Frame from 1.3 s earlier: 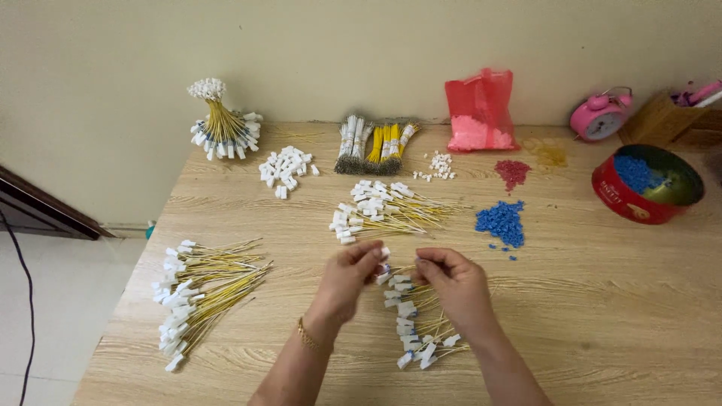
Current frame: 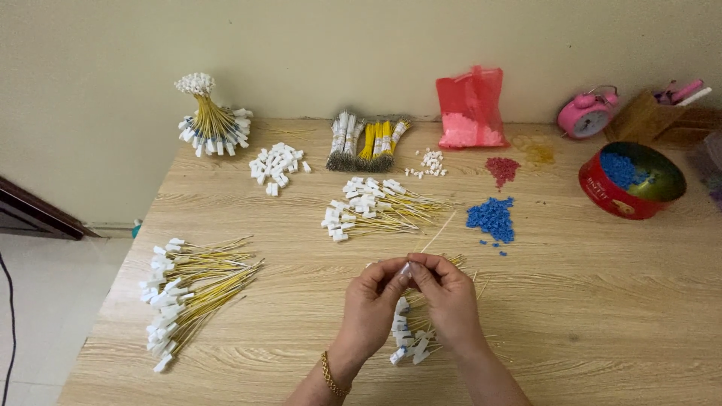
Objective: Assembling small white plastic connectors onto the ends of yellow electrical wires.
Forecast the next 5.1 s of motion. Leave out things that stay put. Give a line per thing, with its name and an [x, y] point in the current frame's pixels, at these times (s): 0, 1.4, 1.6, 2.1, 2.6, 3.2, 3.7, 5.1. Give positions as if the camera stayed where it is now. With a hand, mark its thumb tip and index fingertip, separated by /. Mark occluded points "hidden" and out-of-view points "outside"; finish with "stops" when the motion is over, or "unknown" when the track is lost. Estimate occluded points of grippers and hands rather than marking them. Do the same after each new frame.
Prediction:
yellow wire with white connector: hidden hidden [354, 240] [373, 241] [413, 239] [419, 242] [421, 245] hidden
yellow wire with white connector: hidden hidden hidden [361, 238] [361, 238] [361, 238] [361, 238] [396, 226]
left hand: [407, 277]/[411, 266] [347, 243]/[342, 236] [357, 247]/[354, 239] [349, 255]/[368, 258] [387, 263]/[401, 265] [404, 278]/[411, 267] [401, 270]/[408, 261] [380, 257]/[389, 250]
right hand: [415, 266]/[409, 260] [484, 242]/[492, 237] [491, 247]/[498, 239] [489, 244]/[493, 236] [432, 258]/[432, 256] [414, 264]/[409, 260] [408, 275]/[404, 258] [411, 254]/[408, 244]

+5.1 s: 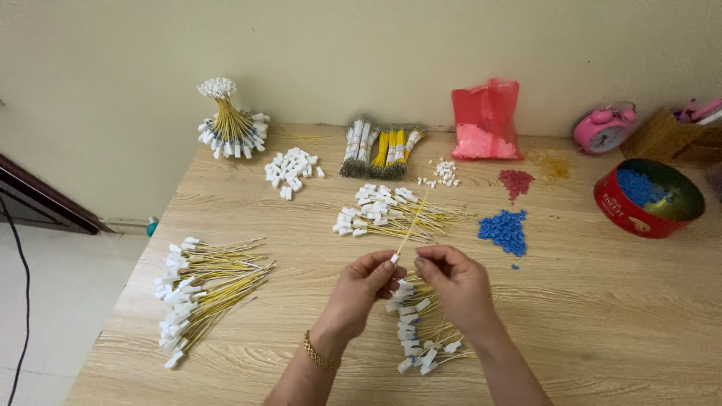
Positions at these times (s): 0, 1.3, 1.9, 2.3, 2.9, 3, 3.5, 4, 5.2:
yellow wire with white connector: hidden hidden [363, 217] [368, 214] [424, 241] [430, 244] [429, 247] [425, 267] hidden
small blue plastic clip: hidden [515, 268] [519, 266] [482, 257] hidden hidden hidden [423, 268] hidden
left hand: [390, 265]/[399, 258] [396, 269]/[395, 258] [357, 219]/[359, 213] [354, 230]/[363, 225] [392, 271]/[403, 264] [393, 271]/[408, 267] [408, 281]/[419, 269] [414, 273]/[422, 267] [340, 232]/[342, 219]
right hand: [421, 263]/[418, 253] [514, 273]/[518, 260] [515, 273]/[524, 265] [487, 260]/[487, 258] [414, 271]/[408, 263] [416, 271]/[410, 262] [418, 271]/[412, 262] [445, 271]/[440, 257] [477, 256]/[467, 250]

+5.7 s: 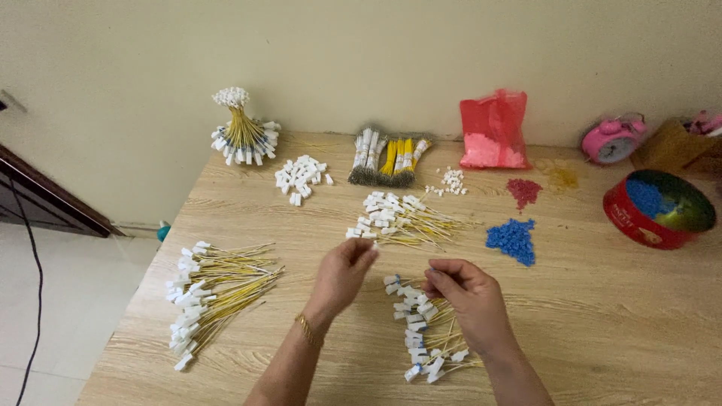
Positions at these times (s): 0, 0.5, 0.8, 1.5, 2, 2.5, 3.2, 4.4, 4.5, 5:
yellow wire with white connector: [379, 244] [434, 254] [440, 258] hidden hidden hidden hidden hidden hidden hidden
yellow wire with white connector: hidden hidden hidden hidden hidden hidden [371, 245] [434, 258] stops
small blue plastic clip: hidden hidden hidden hidden [502, 270] [500, 270] [465, 269] hidden hidden hidden
left hand: [373, 252]/[369, 255] [416, 288]/[420, 277] [420, 288]/[427, 276] [398, 282]/[395, 267] [369, 263]/[368, 253] [369, 262]/[366, 249] [372, 252]/[368, 247] [420, 297]/[422, 279] [421, 297]/[424, 280] [419, 285]/[422, 272]
right hand: [436, 275]/[432, 266] [425, 280]/[418, 271] [428, 287]/[423, 271] [508, 267]/[513, 262] [510, 275]/[515, 268] [499, 274]/[506, 271] [470, 273]/[465, 266] [429, 286]/[422, 278] [430, 285]/[423, 277] [428, 287]/[418, 273]

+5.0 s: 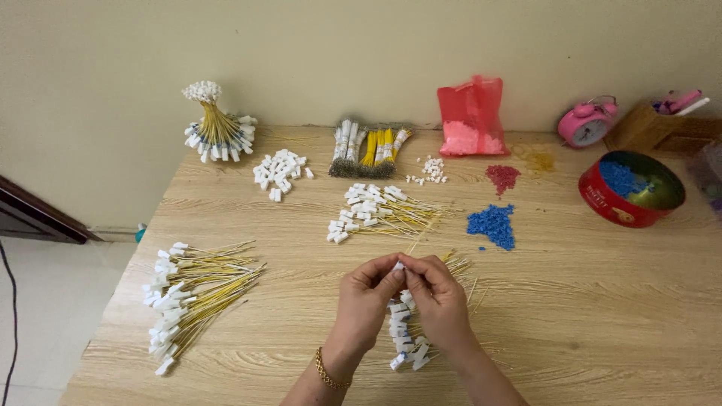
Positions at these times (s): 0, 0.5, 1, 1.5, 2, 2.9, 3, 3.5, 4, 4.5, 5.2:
yellow wire with white connector: hidden hidden [351, 218] [387, 252] [416, 236] [404, 265] [412, 258] [412, 258] [412, 258] [412, 258] hidden
yellow wire with white connector: hidden hidden hidden hidden hidden hidden hidden hidden hidden [342, 220] [406, 226]
left hand: [400, 271]/[403, 259] [374, 262]/[374, 249] [350, 232]/[351, 227] [379, 258]/[381, 259] [401, 279]/[402, 263] [401, 279]/[396, 261] [375, 260]/[371, 244] [341, 243]/[339, 236] [343, 248]/[339, 239] [332, 230]/[334, 217] [370, 254]/[375, 246]
right hand: [408, 273]/[399, 260] [483, 250]/[488, 241] [474, 245]/[472, 240] [414, 263]/[409, 257] [411, 268]/[406, 263] [489, 253]/[491, 243] [512, 252]/[513, 242] [501, 264]/[504, 256] [485, 263]/[491, 262] [454, 250]/[449, 251] [413, 262]/[407, 253]

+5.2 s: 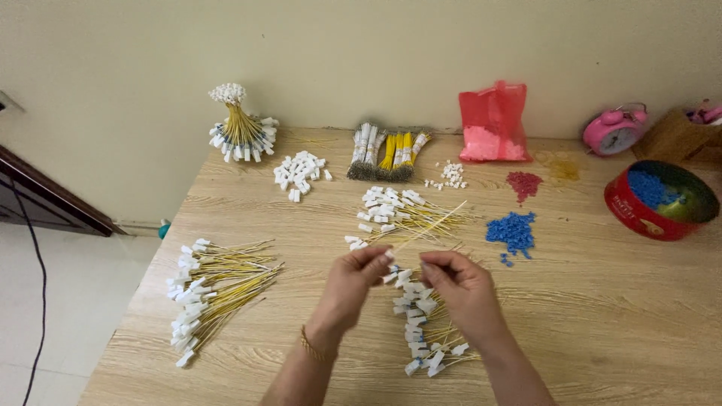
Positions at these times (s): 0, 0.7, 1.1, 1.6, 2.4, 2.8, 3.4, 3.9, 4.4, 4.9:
yellow wire with white connector: [422, 232] [440, 248] [449, 247] hidden hidden hidden hidden hidden hidden hidden
yellow wire with white connector: hidden hidden hidden [368, 237] [349, 232] [400, 262] [440, 251] [441, 254] [419, 275] hidden
left hand: [385, 259]/[390, 251] [417, 285]/[420, 273] [420, 275]/[424, 266] [363, 252]/[364, 237] [344, 239]/[343, 231] [395, 269]/[400, 256] [420, 291]/[425, 278] [419, 283]/[426, 272] [408, 277]/[408, 266] [357, 238]/[361, 229]
right hand: [429, 269]/[423, 259] [427, 279]/[422, 269] [431, 281]/[424, 267] [505, 263]/[515, 259] [468, 267]/[464, 260] [436, 278]/[432, 267] [431, 283]/[426, 272] [428, 286]/[422, 271] [486, 272]/[483, 263] [494, 263]/[508, 269]

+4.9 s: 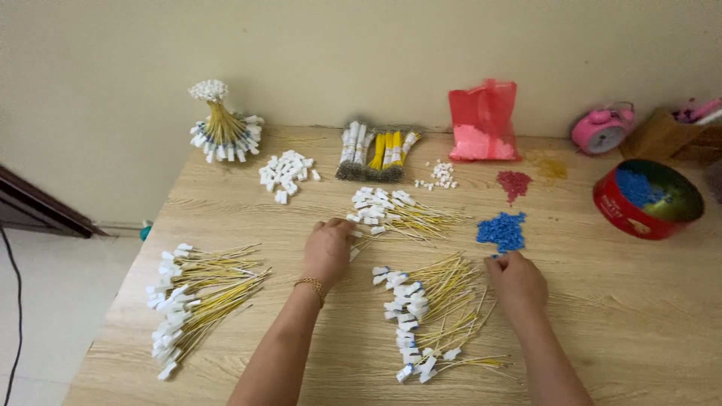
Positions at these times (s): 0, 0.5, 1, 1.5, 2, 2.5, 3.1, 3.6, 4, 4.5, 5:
yellow wire with white connector: [359, 233] [363, 234] [377, 246] [417, 243] [430, 249] hidden hidden hidden hidden hidden hidden
yellow wire with white connector: hidden hidden hidden [361, 248] [361, 248] [355, 250] [349, 252] [330, 251] [411, 246] [421, 253] [420, 274]
left hand: [350, 236]/[354, 227] [357, 237]/[358, 229] [365, 252]/[377, 245] [402, 281]/[410, 268] [405, 274]/[410, 262] [381, 267]/[382, 252] [345, 256]/[344, 255] [326, 260]/[331, 251] [401, 287]/[403, 274] [407, 288]/[411, 275] [413, 283]/[410, 268]
right hand: [487, 261]/[501, 267] [485, 259]/[488, 260] [420, 260]/[415, 252] [409, 267]/[402, 260] [412, 281]/[406, 262] [498, 259]/[503, 251] [471, 253]/[474, 251] [419, 266]/[414, 262] [405, 279]/[405, 273] [416, 285]/[408, 272] [479, 260]/[481, 250]

